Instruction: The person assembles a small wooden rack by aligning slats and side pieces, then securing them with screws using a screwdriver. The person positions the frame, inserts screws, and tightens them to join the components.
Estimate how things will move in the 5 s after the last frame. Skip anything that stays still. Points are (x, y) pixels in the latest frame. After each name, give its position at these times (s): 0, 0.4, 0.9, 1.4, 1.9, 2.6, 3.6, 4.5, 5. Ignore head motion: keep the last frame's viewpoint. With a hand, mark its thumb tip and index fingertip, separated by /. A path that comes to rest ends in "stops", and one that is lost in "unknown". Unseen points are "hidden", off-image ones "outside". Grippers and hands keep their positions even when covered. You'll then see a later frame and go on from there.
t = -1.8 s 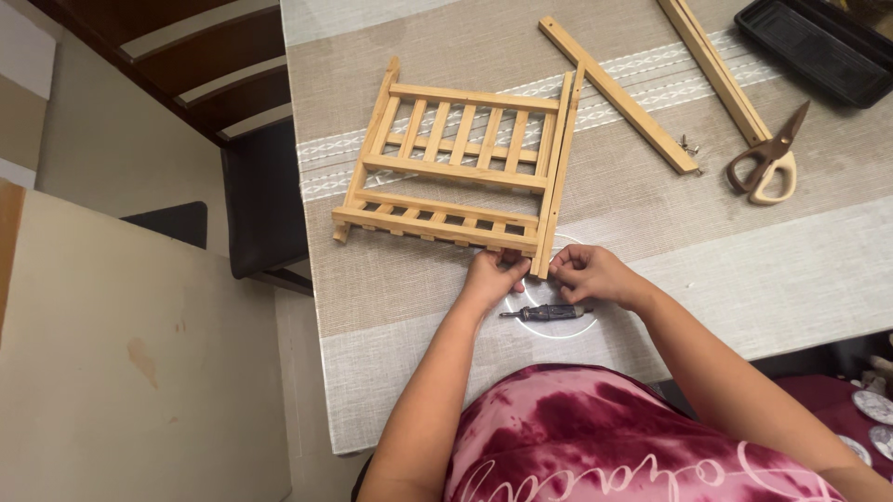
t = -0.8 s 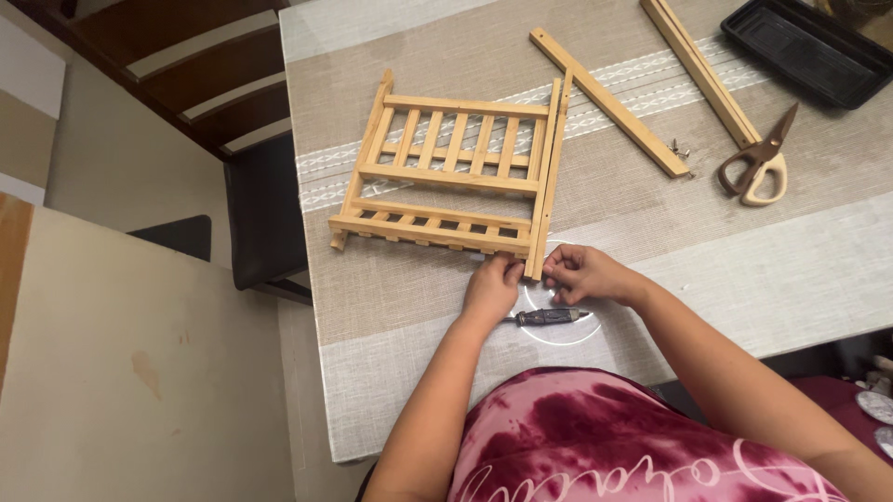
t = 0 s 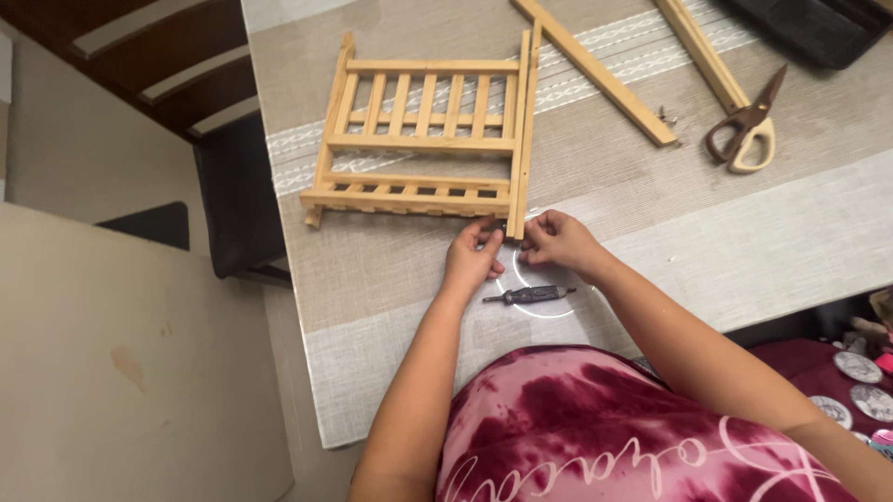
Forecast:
wooden side bar with holes: (527, 130) (527, 130) (527, 130) (527, 130) (527, 130) (527, 130) (527, 130) (511, 139) (511, 143)
right hand: (526, 226)/(528, 232) (521, 229)/(527, 241) (521, 229)/(529, 237) (522, 230)/(525, 240) (524, 232)/(529, 236) (523, 232)/(529, 239) (524, 233)/(527, 235) (506, 241)/(525, 235) (498, 241)/(527, 238)

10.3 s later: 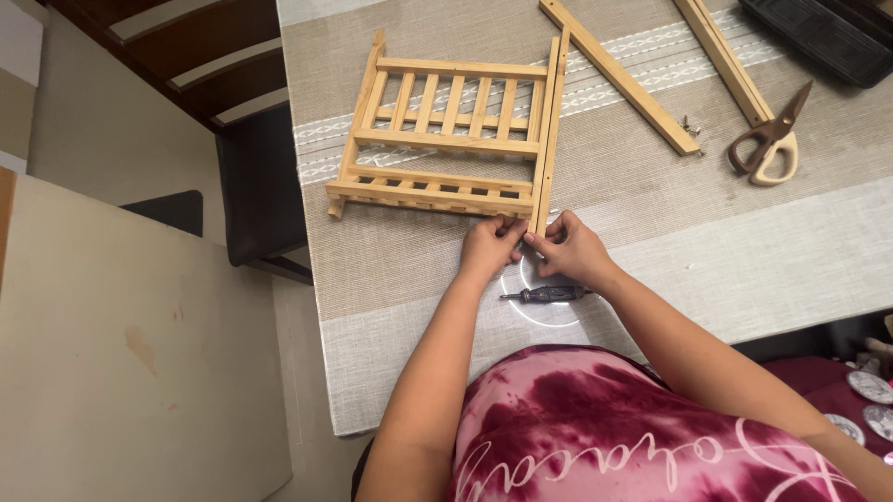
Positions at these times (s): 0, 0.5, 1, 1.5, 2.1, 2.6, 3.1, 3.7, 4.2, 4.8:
wooden side bar with holes: (619, 75) (619, 75) (619, 75) (619, 75) (619, 75) (619, 75) (600, 67) stops
left hand: (526, 224)/(521, 229) (522, 223)/(519, 224) (524, 218)/(516, 225) (513, 231)/(514, 227) (533, 233)/(527, 234) (539, 236)/(539, 230) (541, 236)/(543, 230) (534, 233)/(536, 228) (535, 244)/(510, 228) (539, 243)/(518, 229)
right hand: (526, 237)/(550, 238) (525, 236)/(549, 238) (524, 237)/(548, 238) (545, 231)/(546, 233) (538, 239)/(534, 226) (650, 170)/(652, 163) (635, 169)/(642, 160) (679, 156)/(687, 140) (538, 243)/(539, 232) (538, 237)/(541, 234)

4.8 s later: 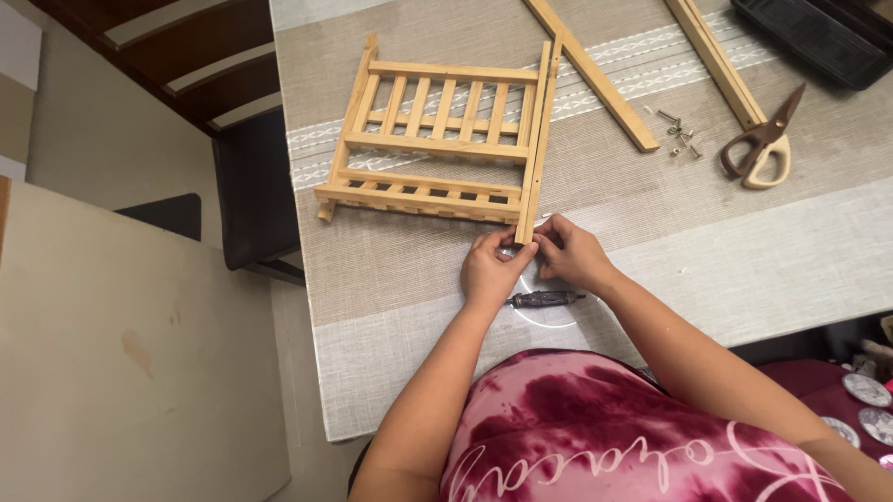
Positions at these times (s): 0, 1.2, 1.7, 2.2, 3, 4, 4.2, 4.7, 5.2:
wooden side bar with holes: (543, 141) (545, 141) (546, 141) (548, 138) (546, 141) (546, 142) (546, 140) (559, 138) (563, 139)
right hand: (536, 241)/(538, 239) (538, 242)/(544, 241) (541, 243)/(547, 231) (541, 242)/(545, 237) (541, 240)/(546, 240) (540, 240)/(545, 233) (542, 243)/(545, 239) (597, 231)/(601, 218) (694, 161)/(710, 157)

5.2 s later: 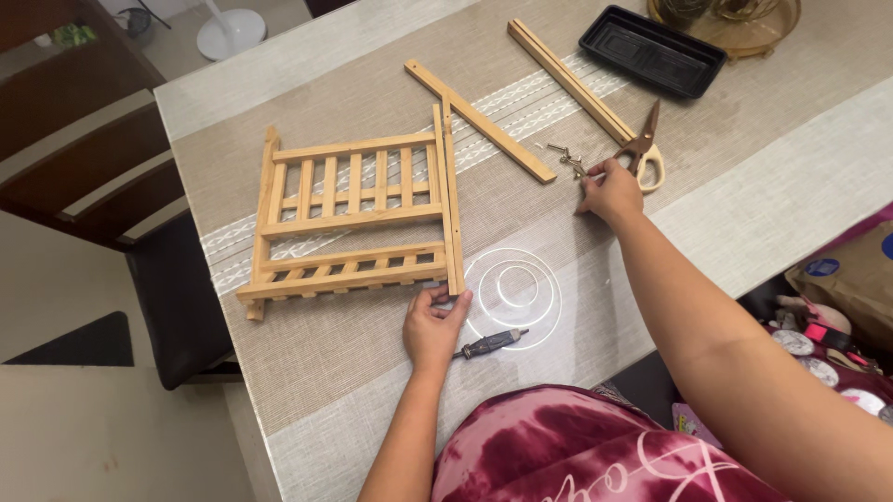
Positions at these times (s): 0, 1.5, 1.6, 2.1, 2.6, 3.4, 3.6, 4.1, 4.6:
slatted wooden rack: (353, 219) (349, 223) (350, 222) (351, 221) (345, 222) (344, 225) (344, 226) (355, 261) (350, 249)
wooden side bar with holes: (453, 195) (463, 144) stops
left hand: (470, 297)/(449, 296) (458, 297)/(447, 297) (458, 297)/(447, 296) (458, 296)/(447, 296) (454, 291)/(438, 293) (402, 269)/(397, 271) (401, 274)/(410, 270) (329, 326)/(341, 314) (306, 313)/(259, 306)
right hand: (580, 185)/(592, 179) (517, 201)/(519, 179) (519, 198)/(520, 179) (483, 229)/(478, 215) (462, 274)/(449, 269) (456, 278)/(448, 251) (453, 280)/(454, 248) (493, 238)/(524, 182) (501, 245)/(503, 215)

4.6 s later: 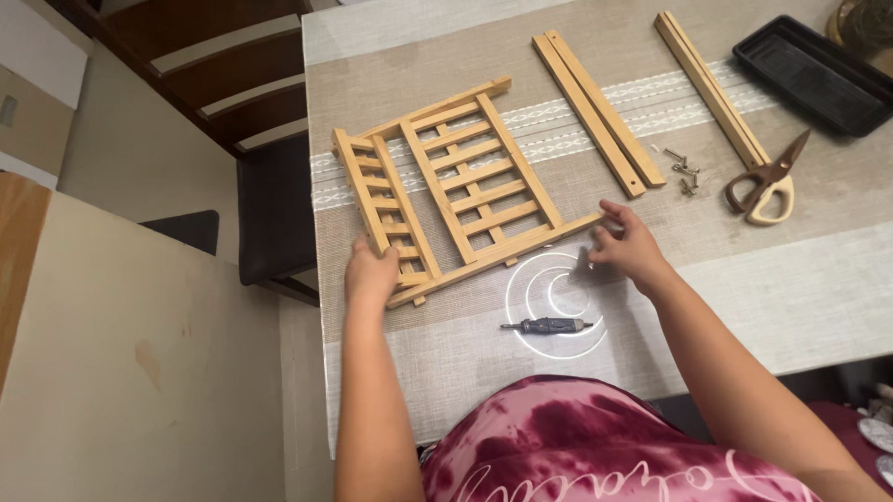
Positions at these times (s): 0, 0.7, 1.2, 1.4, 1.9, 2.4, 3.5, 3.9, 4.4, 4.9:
slatted wooden rack: (446, 199) (445, 184) (445, 184) (445, 184) (442, 182) (440, 185) (432, 197) (416, 236) stops
black-handled screwdriver: (548, 325) (543, 319) (572, 268) (574, 268) (575, 266) (570, 265) (573, 265) (577, 265) (569, 271) (567, 270)
left hand: (394, 247)/(354, 230) (523, 262)/(534, 238) (543, 252)/(542, 224) (543, 242)/(543, 225) (540, 241)/(539, 226) (538, 241)/(536, 228) (551, 248)/(528, 231) (549, 256)/(528, 237) (550, 264)/(526, 242) (546, 264)/(524, 243)
right hand: (593, 233)/(601, 205) (540, 337)/(535, 310) (564, 282)/(579, 265) (565, 278)/(581, 260) (567, 277)/(582, 260) (561, 274)/(577, 256) (566, 274)/(583, 263) (573, 272)/(584, 257) (569, 278)/(564, 282) (557, 279)/(573, 269)

